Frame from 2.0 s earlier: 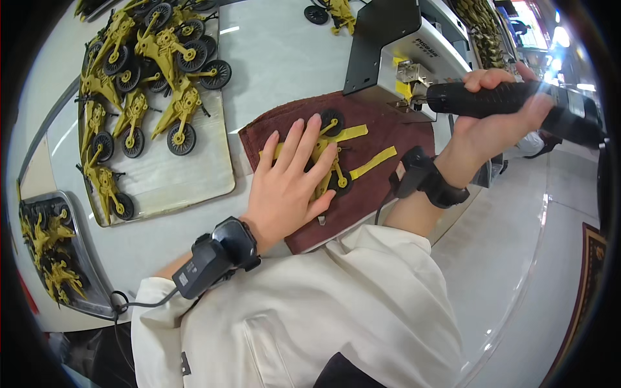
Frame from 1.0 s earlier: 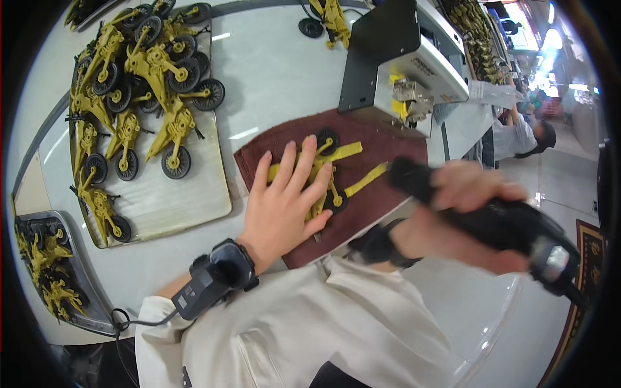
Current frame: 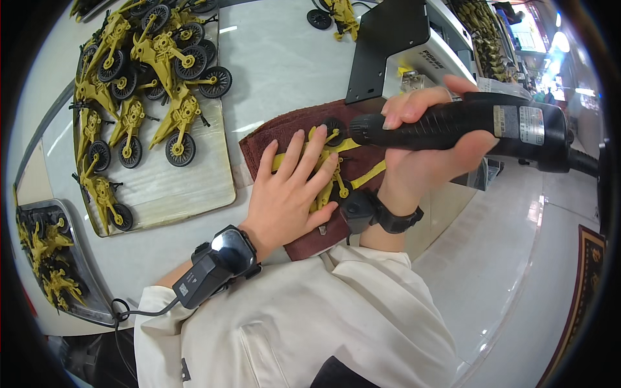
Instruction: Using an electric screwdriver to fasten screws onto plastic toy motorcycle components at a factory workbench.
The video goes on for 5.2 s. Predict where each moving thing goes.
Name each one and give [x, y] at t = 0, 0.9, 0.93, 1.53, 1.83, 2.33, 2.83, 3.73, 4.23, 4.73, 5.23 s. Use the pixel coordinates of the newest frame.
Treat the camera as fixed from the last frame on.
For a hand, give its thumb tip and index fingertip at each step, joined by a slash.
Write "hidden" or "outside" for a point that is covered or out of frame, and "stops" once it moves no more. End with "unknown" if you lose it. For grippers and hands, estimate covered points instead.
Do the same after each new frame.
black electric screwdriver: [461, 126] [518, 158] [511, 182] [451, 236] [447, 233] [510, 141] [436, 239] [453, 164] [502, 200] [509, 174] [482, 213]
yellow toy motorcycle: [325, 167] [325, 169] [325, 169] [325, 166] [322, 166] [320, 168] [321, 162] [57, 243] stops
yellow toy motorcycle: [100, 194] [100, 194] [100, 194] [100, 194] [100, 194] [100, 194] [100, 194] [100, 194] [106, 208] [300, 192] [326, 167]
right hand: [507, 154]/[446, 74] [547, 196]/[519, 128] [538, 227]/[515, 145] [462, 284]/[464, 188] [452, 288]/[439, 193] [551, 174]/[521, 113] [436, 311]/[431, 196] [437, 150]/[459, 128] [523, 215]/[527, 168] [512, 170]/[518, 126] [496, 241]/[503, 142]

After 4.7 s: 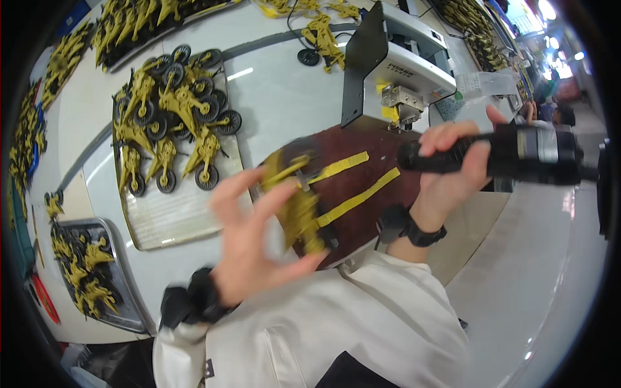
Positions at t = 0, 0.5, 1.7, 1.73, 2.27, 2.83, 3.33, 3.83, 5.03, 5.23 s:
black electric screwdriver: [490, 155] [459, 198] [484, 184] [498, 178] [448, 159] [399, 140] [486, 103] [434, 120] [423, 113] [413, 101]
yellow toy motorcycle: [296, 202] [330, 185] [332, 184] [331, 184] [331, 182] [330, 183] [328, 183] [328, 181] hidden hidden
left hand: [309, 248]/[279, 182] [341, 215]/[335, 161] [334, 210]/[340, 169] [334, 210]/[341, 170] [334, 210]/[337, 171] [336, 212]/[333, 181] [334, 211]/[339, 171] [335, 210]/[337, 170] unknown
right hand: [486, 148]/[493, 105] [471, 221]/[473, 124] [496, 176]/[499, 135] [534, 179]/[528, 138] [441, 150]/[454, 96] [344, 143]/[367, 95] [478, 68]/[493, 60] [413, 104]/[421, 64] [391, 101]/[412, 71] [376, 92]/[398, 70]

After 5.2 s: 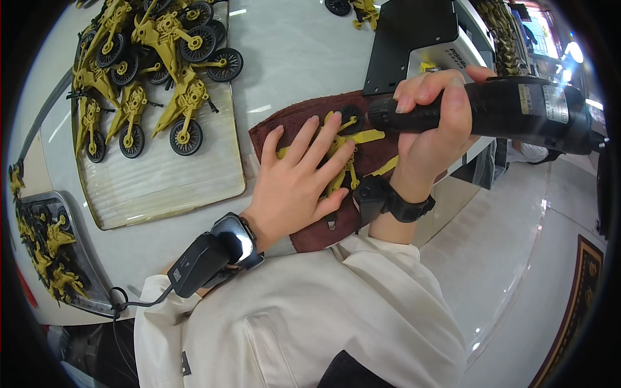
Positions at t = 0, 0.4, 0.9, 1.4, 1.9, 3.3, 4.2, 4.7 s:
black electric screwdriver: [480, 110] [534, 173] [510, 201] [477, 242] [478, 226] [482, 214] [526, 182] [540, 160]
right hand: [448, 84]/[468, 66] [567, 189]/[570, 144] [523, 201]/[541, 145] [461, 237]/[492, 178] [437, 202]/[471, 165] [460, 213]/[478, 150] [530, 166]/[541, 127] [560, 137]/[564, 126]

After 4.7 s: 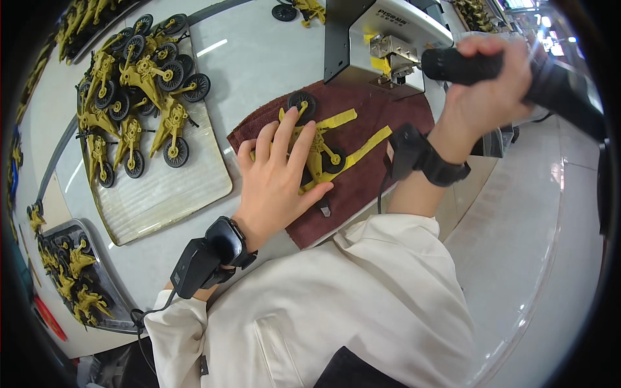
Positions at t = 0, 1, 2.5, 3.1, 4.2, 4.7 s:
black electric screwdriver: [509, 76] [424, 182] [482, 161] hidden [480, 145] [439, 117]
yellow toy motorcycle: [310, 145] [313, 142] [55, 251] stops
yellow toy motorcycle: [172, 123] [172, 123] [177, 121] [323, 148] [315, 146] [315, 149]
left hand: [322, 185]/[312, 126] [317, 180]/[311, 122] [171, 170]/[184, 118] [312, 190]/[320, 166] [312, 182]/[305, 123] [314, 184]/[306, 123]
right hand: [514, 38]/[520, 30] [356, 188]/[388, 110] [499, 152]/[497, 121] unknown

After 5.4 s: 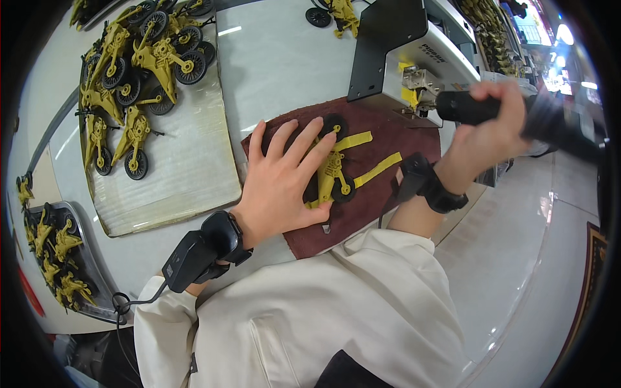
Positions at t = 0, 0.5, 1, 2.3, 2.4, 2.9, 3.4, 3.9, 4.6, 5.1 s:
black electric screwdriver: [514, 114] [458, 174] [519, 119] [521, 116] [522, 116] [475, 135] [453, 99] [515, 141] [465, 241] [454, 222]
left hand: [321, 200]/[333, 138] [320, 197]/[325, 127] [322, 199]/[327, 134] [323, 198]/[327, 133] unknown
right hand: [506, 83]/[532, 81] [406, 151]/[454, 98] [504, 85]/[528, 78] [515, 89]/[539, 88] [511, 86]/[535, 85] [433, 101]/[465, 66] [389, 88]/[429, 63] [498, 126]/[515, 101] [433, 218]/[477, 187] [396, 203]/[444, 179]

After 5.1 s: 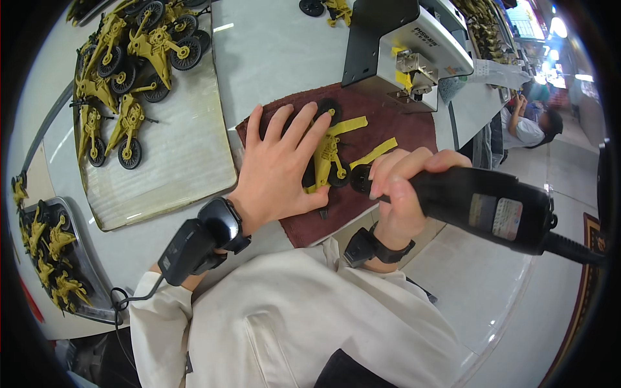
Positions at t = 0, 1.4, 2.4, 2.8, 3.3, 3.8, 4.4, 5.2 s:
black electric screwdriver: [456, 199] [436, 212] [458, 164] [470, 183] [536, 138] [494, 184] [469, 170] [494, 176]
yellow toy motorcycle: [325, 152] [320, 150] [36, 229] stops
yellow toy motorcycle: hidden hidden hidden [134, 28] [203, 101] [315, 147] [319, 148] [323, 149]
left hand: [318, 185]/[328, 117] [321, 184]/[318, 116] [108, 84]/[98, 37] [139, 48]/[144, 0] [235, 110]/[218, 14] [321, 187]/[323, 109] unknown
right hand: [396, 182]/[443, 156] [426, 280]/[410, 169] [492, 194]/[474, 130] [498, 211]/[488, 148] [562, 197]/[553, 105] [523, 229]/[517, 124] [499, 231]/[478, 100] [518, 239]/[512, 129]

